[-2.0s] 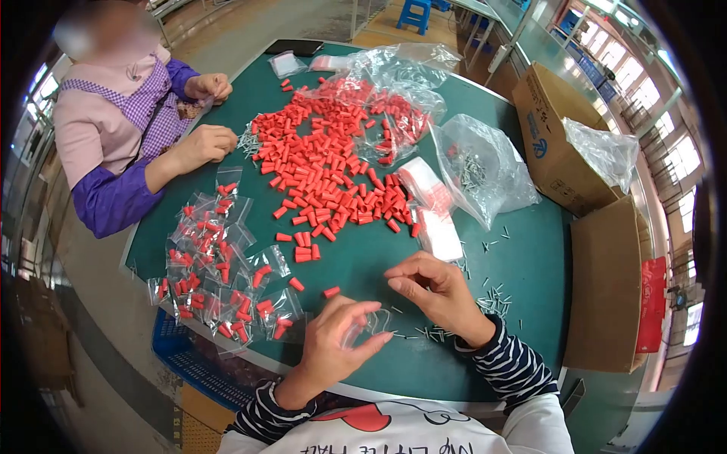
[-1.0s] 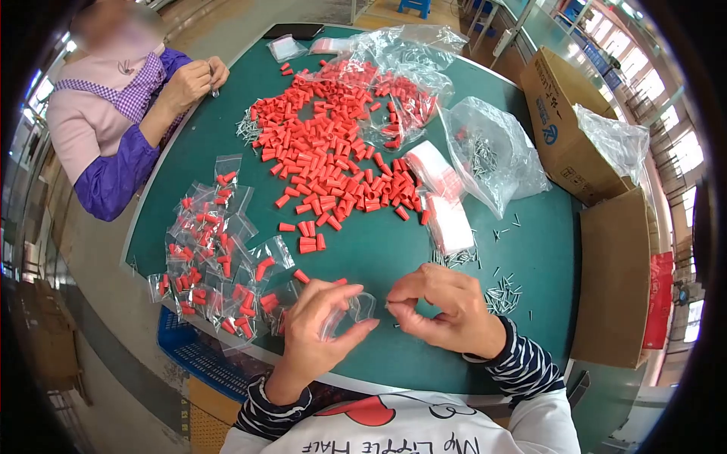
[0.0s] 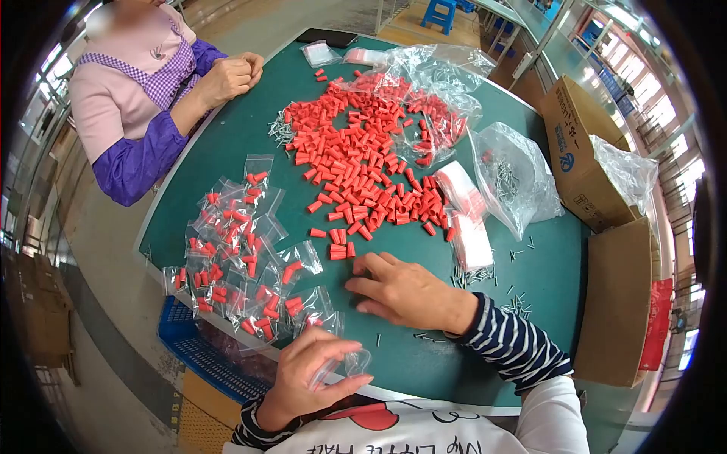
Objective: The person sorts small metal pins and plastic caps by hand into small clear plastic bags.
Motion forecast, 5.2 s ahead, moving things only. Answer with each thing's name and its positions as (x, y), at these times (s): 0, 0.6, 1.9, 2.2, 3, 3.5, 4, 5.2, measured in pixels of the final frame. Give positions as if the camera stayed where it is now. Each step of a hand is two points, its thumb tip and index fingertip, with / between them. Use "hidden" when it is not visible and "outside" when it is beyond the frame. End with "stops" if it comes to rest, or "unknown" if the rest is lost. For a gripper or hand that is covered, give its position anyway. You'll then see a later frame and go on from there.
small clear zip bag: (350, 365) (379, 313) (402, 312) (416, 309) (425, 330) (396, 276) hidden hidden
small clear zip bag: hidden hidden hidden hidden hidden (368, 341) (388, 359) (431, 334)
left hand: (367, 377)/(358, 345) (392, 323)/(384, 294) (412, 320)/(394, 308) (409, 314)/(404, 304) (426, 333)/(422, 323) (369, 311)/(385, 292) (398, 314)/(407, 288) (431, 330)/(420, 325)
right hand: (370, 303)/(354, 288) (423, 308)/(416, 293) (422, 321)/(423, 307) (435, 315)/(437, 308) (443, 332)/(443, 327) (416, 283)/(411, 272) (408, 320)/(401, 308) (463, 320)/(461, 306)

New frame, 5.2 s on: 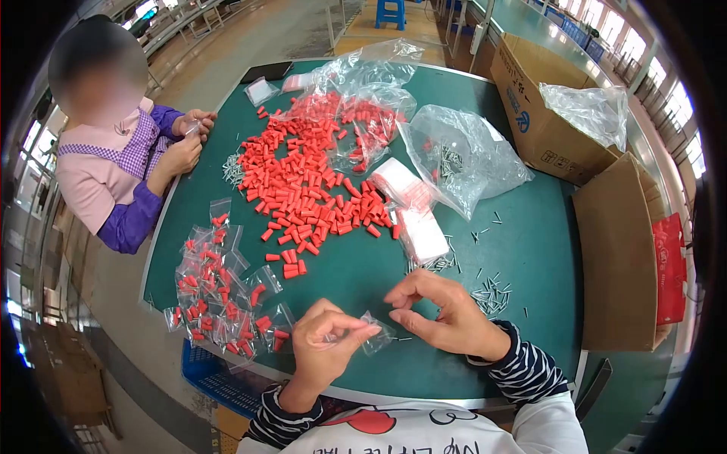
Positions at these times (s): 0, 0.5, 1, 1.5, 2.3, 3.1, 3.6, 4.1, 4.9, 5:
small clear zip bag: (375, 334) (367, 330) (366, 314) (372, 316) (388, 325) (367, 329) (375, 333) (378, 327) stops
pinch of small metal pins: hidden hidden hidden hidden hidden hidden (428, 319) (401, 307) (376, 318) (377, 321)
left hand: (376, 330)/(360, 326) (379, 331)/(356, 329) (353, 319)/(349, 316) (366, 326)/(362, 322) (391, 348)/(388, 307) (372, 342)/(361, 315) (380, 347)/(370, 320) (384, 344)/(371, 314) (383, 336)/(370, 311) (382, 336)/(369, 311)
right hand: (398, 317)/(392, 303) (383, 331)/(377, 323) (383, 320)/(381, 312) (380, 327)/(381, 312) (408, 346)/(391, 334) (438, 338)/(442, 330) (433, 324)/(436, 315) (399, 315)/(397, 307) (380, 325)/(375, 316) (384, 326)/(376, 317)

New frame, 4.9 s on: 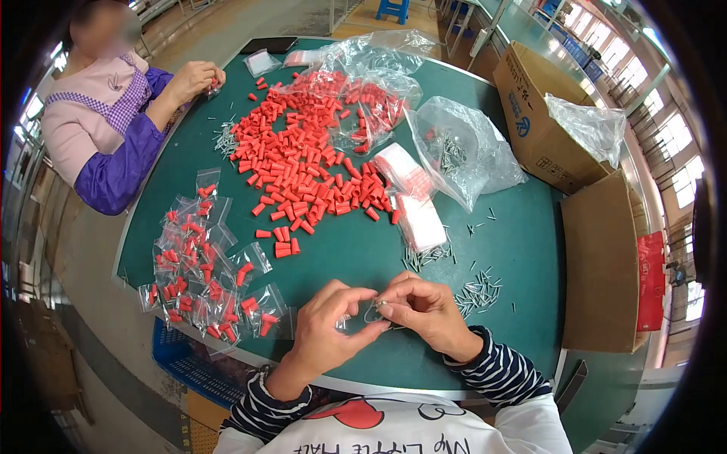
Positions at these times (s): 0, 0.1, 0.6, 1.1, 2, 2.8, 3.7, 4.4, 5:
small clear zip bag: (376, 312) (374, 312) (349, 308) (343, 305) (334, 299) (344, 316) (331, 295) (349, 289) (348, 290)
left hand: (382, 323)/(372, 295) (381, 323)/(371, 295) (355, 324)/(344, 291) unknown
right hand: (382, 311)/(377, 301) (386, 312)/(379, 302) (398, 292)/(398, 278) (409, 299)/(406, 291) (378, 300)/(368, 287) (288, 257)/(283, 249) (360, 292)/(351, 269) (361, 294)/(359, 285) (362, 289)/(362, 286)

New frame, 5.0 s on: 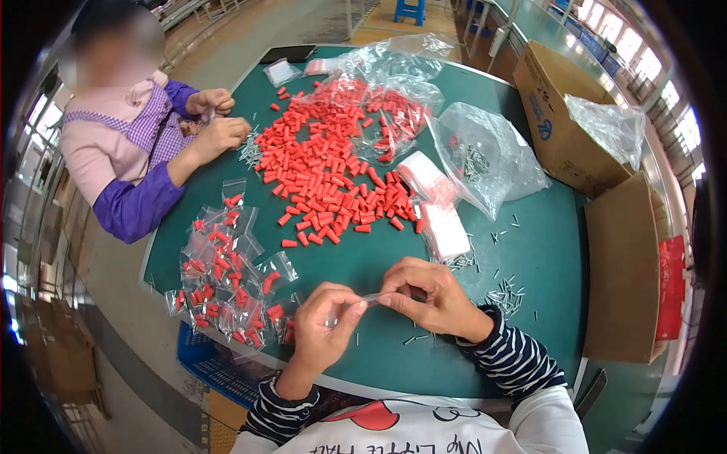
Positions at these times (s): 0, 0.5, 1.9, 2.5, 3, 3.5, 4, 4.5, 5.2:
small clear zip bag: (371, 300) (357, 292) hidden hidden hidden hidden hidden hidden hidden
small clear zip bag: hidden hidden (375, 311) (392, 325) (389, 326) (387, 305) (381, 313) (398, 317) (392, 321)
left hand: (363, 307)/(358, 294) (344, 306)/(343, 284) (385, 322)/(372, 320) (397, 324)/(373, 334) (398, 323)/(379, 323) (372, 316)/(367, 314) (388, 331)/(384, 288) (397, 338)/(386, 315) (395, 341)/(380, 322)
right hand: (384, 300)/(384, 296) (370, 287)/(371, 282) (415, 313)/(413, 301) (414, 329)/(407, 317) (408, 329)/(406, 320) (402, 319)/(406, 313) (397, 321)/(403, 314) (445, 320)/(438, 307) (449, 338)/(450, 333)

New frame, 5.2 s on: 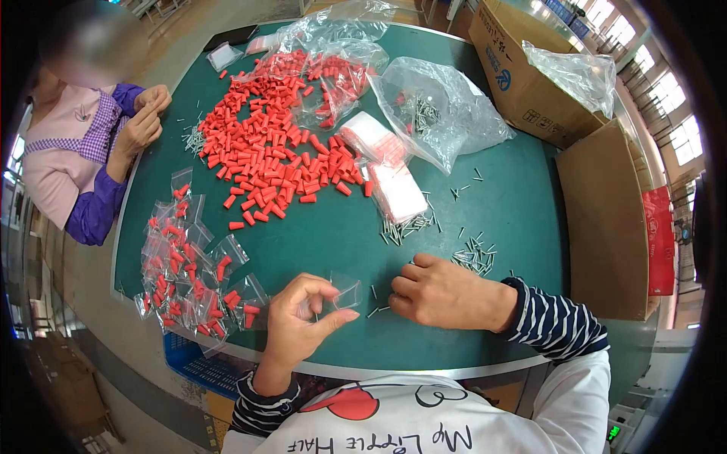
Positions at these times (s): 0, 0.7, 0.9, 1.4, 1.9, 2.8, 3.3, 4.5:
small clear zip bag: (346, 294) (332, 294) (346, 297) (348, 295) (352, 292) (351, 294) (355, 298) (328, 329)
pinch of small metal pins: hidden hidden (425, 271) (416, 269) (373, 292) (349, 298) hidden hidden
left hand: (353, 316)/(333, 297) (344, 317)/(319, 297) (356, 324)/(332, 302) (357, 319)/(334, 301) (358, 318)/(337, 298) (357, 317)/(338, 299) (353, 317)/(336, 298) (345, 368)/(352, 302)
right hand: (413, 307)/(414, 302) (448, 291)/(448, 275) (435, 283)/(437, 270) (420, 277)/(420, 268) (375, 299)/(371, 293) (357, 308)/(348, 293) (373, 306)/(355, 269) (361, 330)/(342, 325)

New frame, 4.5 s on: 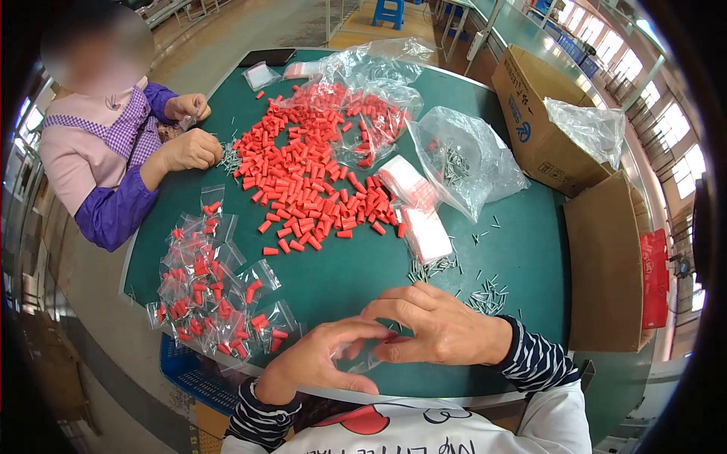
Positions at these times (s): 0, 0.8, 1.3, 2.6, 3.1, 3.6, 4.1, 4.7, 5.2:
small clear zip bag: (366, 356) (340, 337) (352, 335) (334, 293) (341, 293) (344, 296) (345, 295) (340, 295) (346, 300)
red plastic cap: hidden hidden hidden (343, 272) (355, 284) (346, 294) (342, 296) (339, 299) (346, 302)
red plastic cap: hidden hidden hidden (352, 269) (358, 298) (363, 325) (368, 349) (368, 349) hidden
left hand: (379, 392)/(389, 334) (376, 349)/(371, 302) (375, 356)/(372, 309) (357, 309)/(335, 269) (359, 305)/(338, 271) (362, 311)/(340, 274) (359, 311)/(342, 274) (352, 310)/(331, 276) (354, 312)/(337, 280)
right hand: (399, 358)/(384, 353) (378, 334)/(360, 320) (381, 333)/(363, 325) (350, 284)/(344, 271) (359, 297)/(347, 280) (371, 278)/(362, 260) (368, 305)/(348, 294) (389, 314)/(378, 296) (401, 350)/(396, 338)

